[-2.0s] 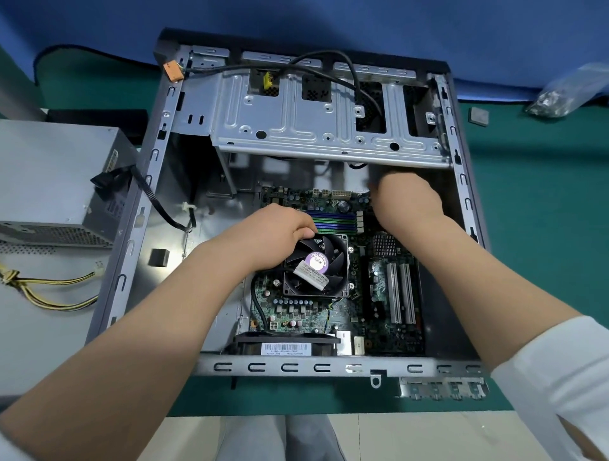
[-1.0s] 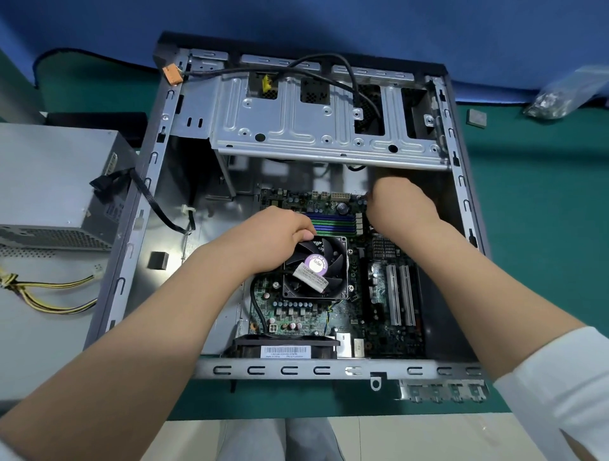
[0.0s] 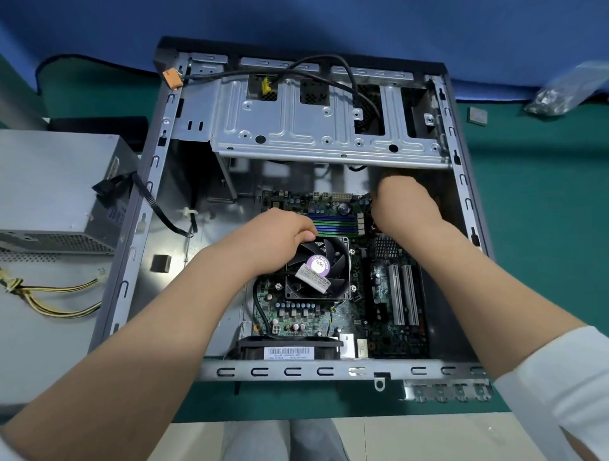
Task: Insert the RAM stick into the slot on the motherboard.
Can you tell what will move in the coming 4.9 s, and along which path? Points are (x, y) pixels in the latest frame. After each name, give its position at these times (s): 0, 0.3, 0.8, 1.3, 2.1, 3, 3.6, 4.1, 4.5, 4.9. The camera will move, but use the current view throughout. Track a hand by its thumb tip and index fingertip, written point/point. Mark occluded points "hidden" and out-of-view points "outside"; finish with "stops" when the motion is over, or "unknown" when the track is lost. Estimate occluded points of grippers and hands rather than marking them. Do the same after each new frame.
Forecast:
slim silver screwdriver: hidden hidden hidden hidden (367, 193) (185, 33) (216, 61) (214, 65) (213, 59) (270, 134)
left hand: (310, 229)/(317, 230) (310, 229)/(318, 231) (310, 230)/(317, 231) (310, 229)/(317, 231) (317, 212)/(326, 190) (155, 80)/(148, 75) (145, 120)/(153, 117) (153, 133)/(161, 136) (137, 107)/(138, 101) (184, 110)/(180, 100)
right hand: (387, 201)/(388, 209) (383, 205)/(387, 212) (378, 200)/(382, 205) (378, 201)/(381, 207) (376, 193)/(383, 195) (169, 19)/(167, 41) (193, 42)/(183, 50) (192, 44)/(184, 54) (190, 38)/(168, 32) (235, 111)/(249, 126)

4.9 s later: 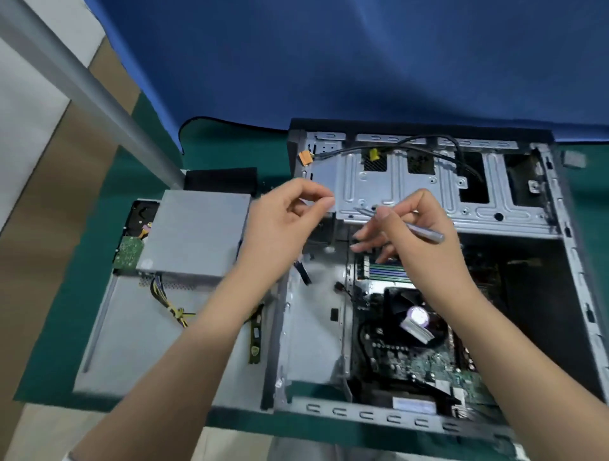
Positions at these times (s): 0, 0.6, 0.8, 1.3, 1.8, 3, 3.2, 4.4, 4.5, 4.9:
slim silver screwdriver: (407, 226) (457, 276) (452, 277) (451, 276) (445, 278) (374, 265) (372, 266) (368, 267) (367, 268) hidden
small metal screw: (332, 200) (400, 265) (395, 268) (396, 268) (393, 268) (354, 282) (354, 283) hidden hidden hidden
left hand: (331, 199)/(334, 196) (391, 269)/(399, 263) (389, 270)/(396, 264) (391, 271)/(396, 265) (389, 271)/(397, 262) (343, 311)/(349, 318) (344, 311)/(349, 317) (341, 306)/(352, 308) (341, 309)/(352, 311) (337, 314)/(354, 307)
right hand: (377, 205)/(389, 219) (459, 270)/(443, 265) (446, 273)/(453, 276) (445, 271)/(454, 275) (445, 272)/(449, 280) (368, 266)/(364, 263) (367, 269)/(363, 265) (363, 271)/(360, 263) (362, 271)/(360, 264) (362, 265)/(374, 264)

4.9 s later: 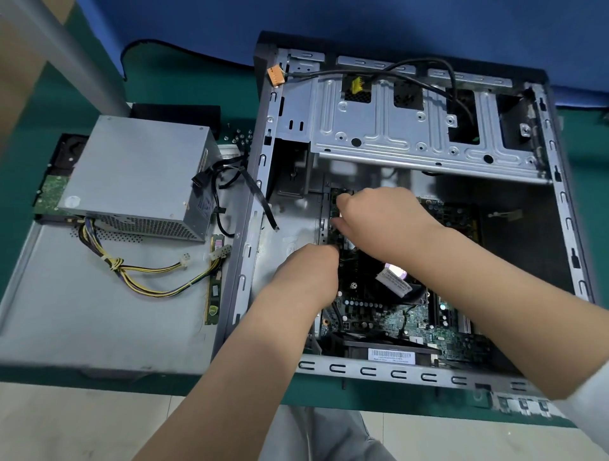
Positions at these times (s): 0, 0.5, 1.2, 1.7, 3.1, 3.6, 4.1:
right hand: (338, 213)/(351, 212) (347, 209)/(351, 204) (359, 212)/(348, 203) (349, 211)/(351, 201) (348, 211)/(358, 219) (345, 215)/(348, 207) (356, 216)/(351, 207)

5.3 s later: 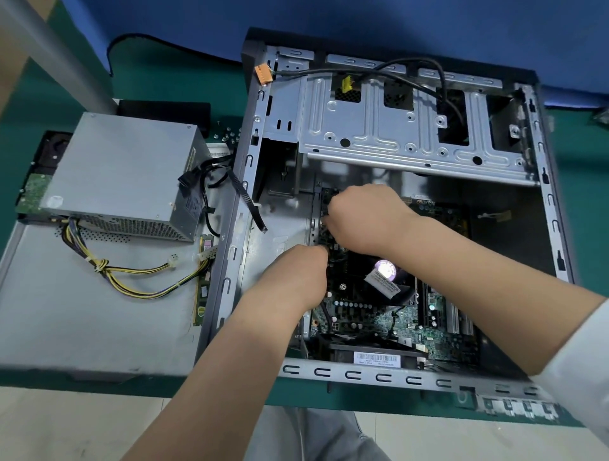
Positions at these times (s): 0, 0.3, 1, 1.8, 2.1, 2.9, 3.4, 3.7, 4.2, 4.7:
slim silver screwdriver: hidden hidden (378, 187) (302, 102) (300, 93) (301, 96) (333, 102) (419, 177) (491, 239) (478, 245)
small metal screw: hidden hidden hidden hidden hidden hidden (220, 68) (339, 151) (402, 227) (402, 230)
left hand: (307, 266)/(322, 259) (302, 266)/(323, 259) (338, 206)/(345, 229) (209, 108)/(216, 106) (224, 118)/(239, 122) (226, 121)/(240, 128) (218, 72)/(224, 69) (330, 148)/(335, 142) (393, 232)/(398, 227) (397, 233)/(405, 230)
right hand: (337, 215)/(351, 224) (334, 217)/(338, 219) (357, 170)/(371, 190) (276, 76)/(285, 89) (274, 70)/(281, 88) (276, 71)/(282, 87) (302, 71)/(301, 73) (386, 160)/(401, 170) (479, 232)/(483, 235) (471, 235)/(474, 246)

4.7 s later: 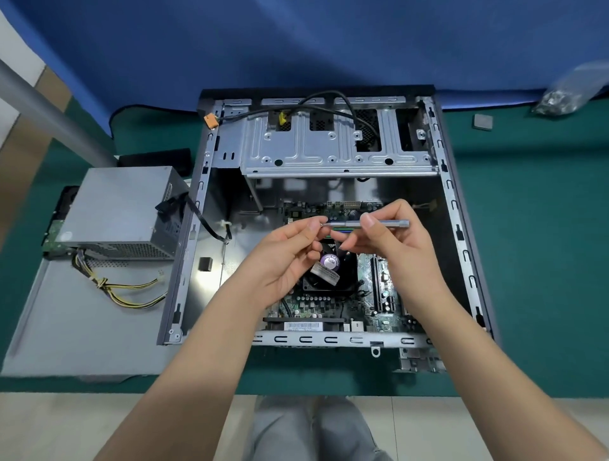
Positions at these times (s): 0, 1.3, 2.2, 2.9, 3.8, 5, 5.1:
slim silver screwdriver: (369, 224) (366, 226) (387, 225) (385, 231) (378, 234) stops
small metal screw: (324, 223) (326, 229) (370, 235) (367, 238) hidden hidden hidden
left hand: (320, 226)/(328, 223) (321, 229)/(325, 226) (328, 264)/(330, 233) (308, 243)/(326, 231) stops
right hand: (362, 217)/(368, 225) (355, 218)/(363, 227) (391, 214)/(393, 216) (391, 225)/(389, 224) (381, 226)/(393, 226) (374, 221)/(385, 223) (378, 225)/(384, 219)

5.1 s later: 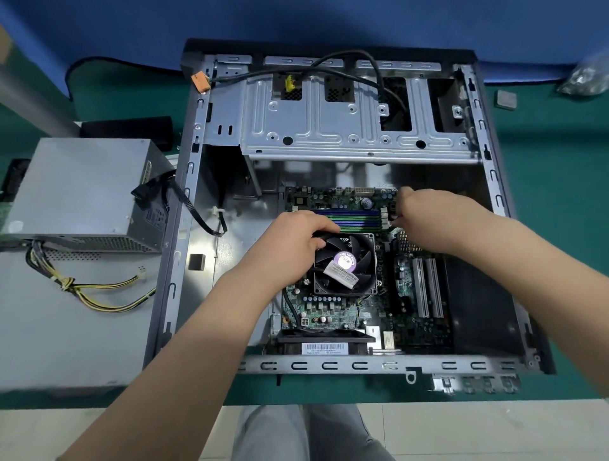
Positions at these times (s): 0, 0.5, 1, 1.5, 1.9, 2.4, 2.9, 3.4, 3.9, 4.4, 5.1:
right hand: (398, 218)/(406, 211) (405, 212)/(384, 213) (392, 216)/(418, 218) (398, 214)/(397, 206) (392, 213)/(415, 220) (394, 218)/(402, 219) (407, 220)/(393, 214) (393, 219)/(395, 211) (395, 215)/(402, 214) (398, 213)/(408, 205) (398, 215)/(410, 218)

